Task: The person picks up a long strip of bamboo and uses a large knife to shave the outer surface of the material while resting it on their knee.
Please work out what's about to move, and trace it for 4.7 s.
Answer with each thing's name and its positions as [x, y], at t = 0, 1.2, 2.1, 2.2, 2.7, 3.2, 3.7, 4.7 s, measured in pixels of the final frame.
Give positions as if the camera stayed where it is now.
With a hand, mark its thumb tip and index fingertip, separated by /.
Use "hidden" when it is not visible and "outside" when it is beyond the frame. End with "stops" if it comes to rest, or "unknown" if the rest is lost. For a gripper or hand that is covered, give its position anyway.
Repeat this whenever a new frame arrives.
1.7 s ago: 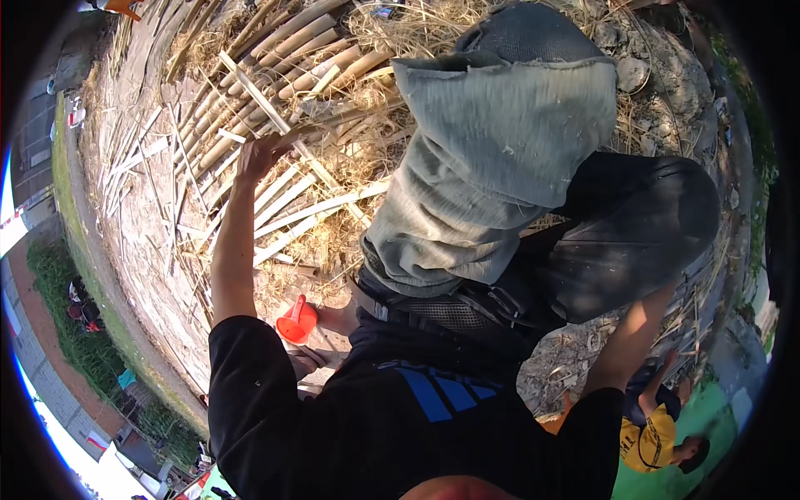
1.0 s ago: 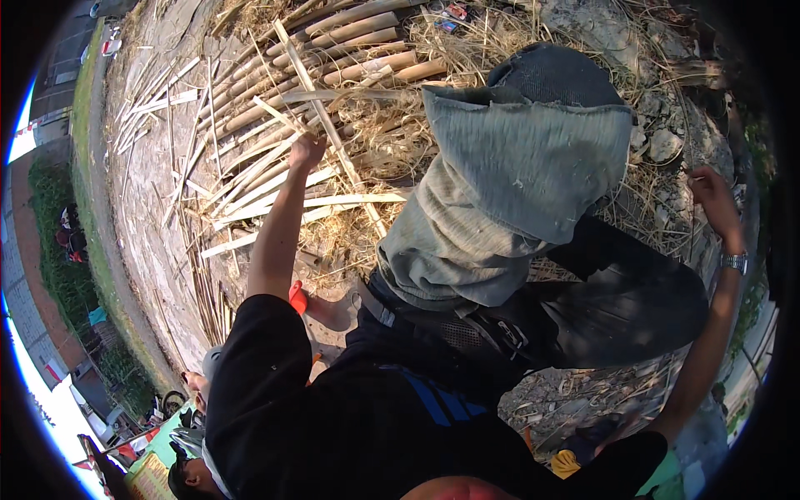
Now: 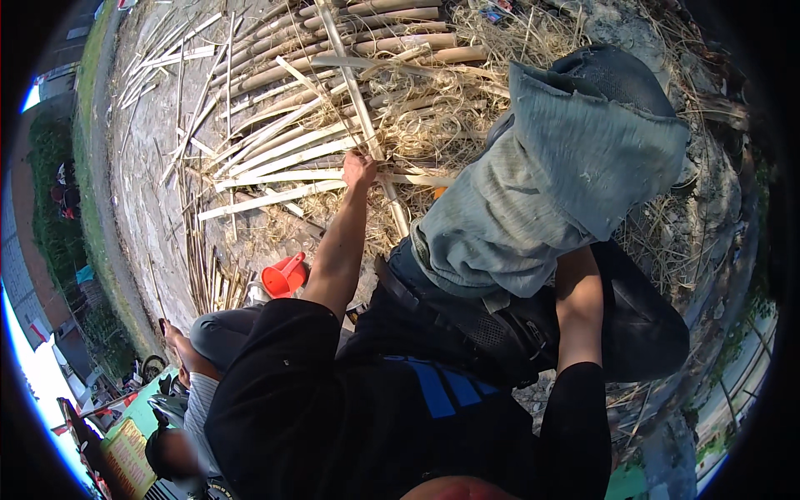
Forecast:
long bamboo strip: hidden hidden hidden hidden [268, 128] [157, 88] outside [358, 67]
thin bamboo strip: [328, 102] [300, 55] [289, 67] [283, 59] stops
left hand: [368, 153]/[358, 151] [313, 127]/[327, 112] [388, 176]/[378, 157] [391, 178]/[380, 159] [238, 145]/[233, 142] [48, 100]/[73, 81] [282, 9]/[277, 5] outside
right hand: [584, 218]/[595, 222] [576, 211]/[589, 215] [568, 202]/[584, 205] [569, 201]/[585, 205] [562, 172]/[579, 177] [576, 151]/[596, 155] [571, 164]/[598, 160] [569, 164]/[586, 166]

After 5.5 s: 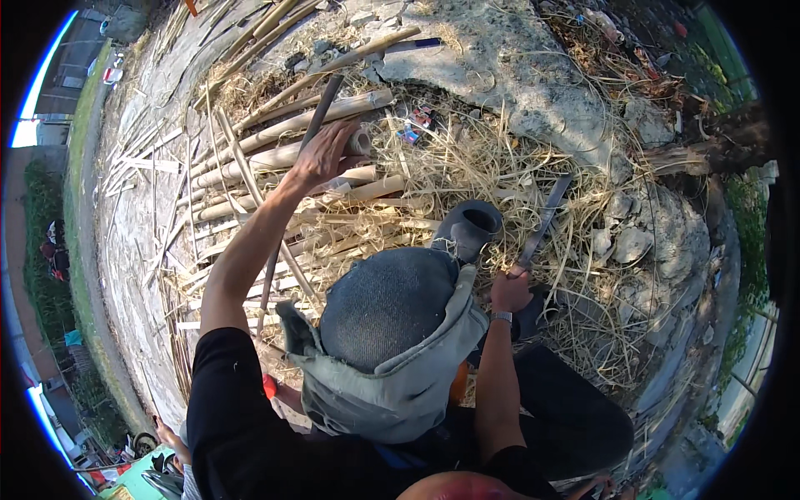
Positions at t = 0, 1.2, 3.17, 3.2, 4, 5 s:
large knife with wooden handle: [540, 230] [596, 212] [579, 241] [584, 246] [571, 241] [569, 234]
long bamboo strip: [295, 177] [380, 245] [380, 245] [380, 245] [380, 245] [188, 179]
thick bamboo pole: [278, 157] [345, 111] [431, 153] stops
left hand: [363, 159]/[357, 122] [98, 124]/[119, 104] [371, 162]/[365, 149] [378, 163]/[374, 151] [355, 160]/[337, 151] [110, 261]/[112, 253]
right hand: [504, 270]/[515, 272] [569, 234]/[559, 232] [540, 274]/[548, 275] [543, 277]/[552, 278] [534, 273]/[542, 273] [539, 254]/[536, 259]

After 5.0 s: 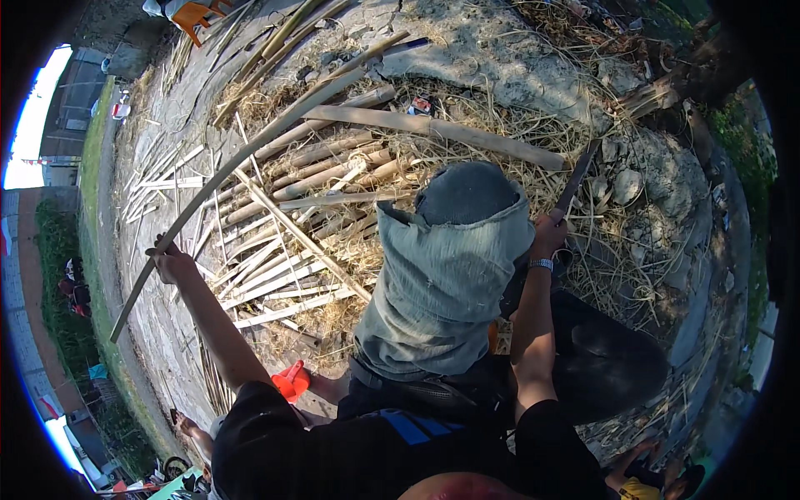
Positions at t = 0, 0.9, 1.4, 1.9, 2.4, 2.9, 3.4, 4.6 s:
large knife with wooden handle: [571, 186] [568, 188] [568, 191] [569, 193] [567, 196] [568, 203] [563, 196] [599, 166]
long bamboo strip: [228, 170] [351, 218] [351, 218] [351, 218] [351, 218] [351, 218] [351, 218] [331, 216]
thick bamboo pole: [435, 127] [427, 130] [363, 119] [309, 141] stops
small printed packet: [421, 106] [421, 106] [421, 106] [421, 106] [421, 106] [423, 88] [434, 38] hidden
left hand: [150, 245]/[152, 240] [420, 134]/[422, 113] [335, 130]/[333, 109] [378, 192]/[366, 170] [411, 116]/[403, 103] [408, 112]/[410, 96] [420, 54]/[410, 47] [350, 205]/[349, 187]
right hand: [548, 208]/[546, 215] [542, 217]/[550, 217] [540, 220]/[549, 223] [543, 221]/[551, 223] [537, 228]/[544, 228] [538, 232]/[547, 229] [532, 228]/[542, 226] [580, 212]/[580, 202]

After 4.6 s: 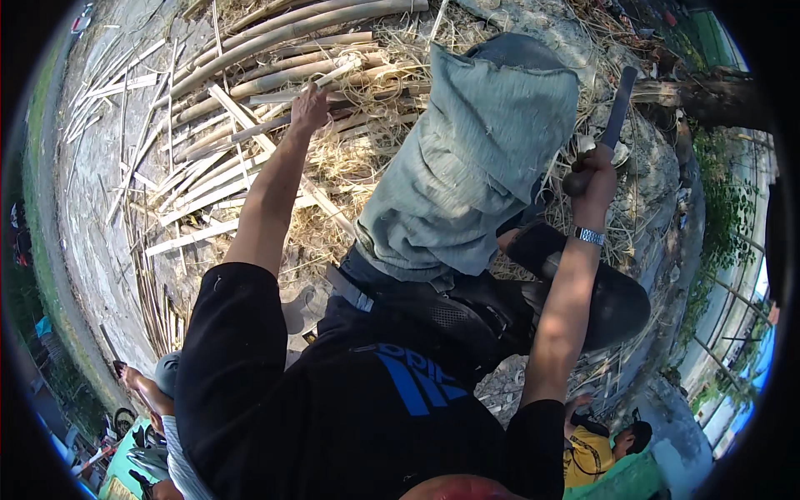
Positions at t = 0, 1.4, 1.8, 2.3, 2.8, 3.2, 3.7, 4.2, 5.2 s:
large knife with wooden handle: [614, 122] [657, 303] [638, 389] [694, 332] [701, 208] [721, 301] [729, 340] [724, 356] [711, 391]
long bamboo strip: [300, 115] [263, 92] hidden hidden [703, 175] [677, 195] [680, 260] [692, 266] [712, 276]
left hand: [327, 103]/[330, 84] [267, 102]/[265, 103] unknown
right hand: [587, 156]/[588, 147] [580, 322]/[600, 315] [581, 344]/[596, 343] [641, 327]/[644, 320] [636, 296]/[648, 297] [698, 307]/[692, 314] [722, 321]/[715, 311] unknown

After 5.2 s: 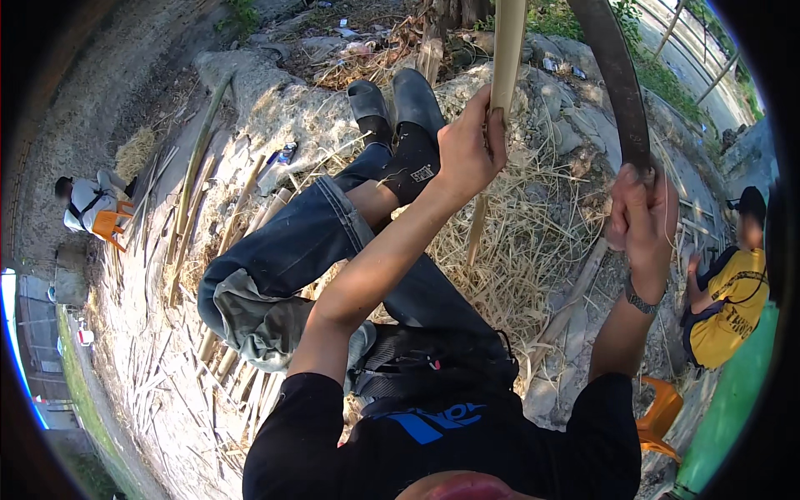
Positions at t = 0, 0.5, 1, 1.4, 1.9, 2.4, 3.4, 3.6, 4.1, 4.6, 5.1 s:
large knife with wooden handle: [625, 94] [645, 87] [633, 78] [656, 80] hidden hidden [649, 88] [647, 81] [706, 94] [611, 66] [597, 63]
long bamboo strip: [502, 87] [505, 94] [500, 108] [513, 105] [548, 99] [528, 107] [501, 106] [503, 105] [480, 120] [475, 118] [481, 122]
left hand: [498, 109]/[494, 81] [501, 119]/[490, 97] [494, 121]/[486, 98] [510, 134]/[502, 109] [559, 126]/[535, 108] [458, 153]/[422, 121] [502, 134]/[505, 121] [505, 135]/[508, 121] [481, 141]/[479, 126] [481, 145]/[480, 129] [484, 149]/[484, 134]
right hand: [620, 164]/[620, 152] [688, 155]/[671, 99] [707, 146]/[683, 92] [713, 147]/[685, 94] [718, 192]/[706, 132] [732, 149]/[723, 118] [703, 150]/[681, 113] [705, 168]/[698, 119] [746, 154]/[715, 106] [692, 155]/[664, 106] [693, 164]/[665, 118]

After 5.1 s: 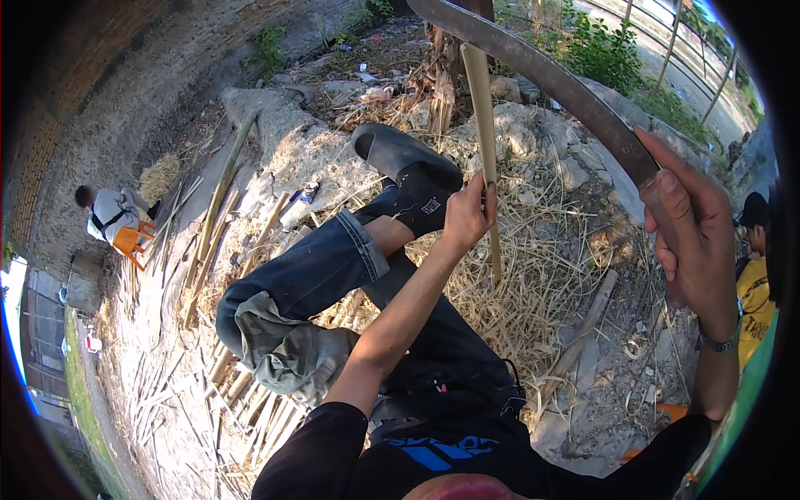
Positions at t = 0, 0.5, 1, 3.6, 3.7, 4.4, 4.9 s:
large knife with wooden handle: [572, 95] [578, 94] [588, 96] [644, 136] [659, 143] [639, 158] [649, 139]
long bamboo strip: [489, 160] [492, 158] [495, 159] [548, 145] [552, 140] [576, 132] [534, 114]
left hand: [492, 186]/[492, 172] [492, 181]/[493, 171] [498, 184]/[496, 173] [464, 156]/[434, 120] [424, 137]/[398, 104] [442, 105]/[411, 70] unknown
right hand: [665, 169]/[639, 134] [670, 168]/[644, 135] [675, 171]/[649, 138] [687, 217]/[686, 206] [680, 230]/[679, 217] [673, 217]/[671, 214] [704, 207]/[702, 196]

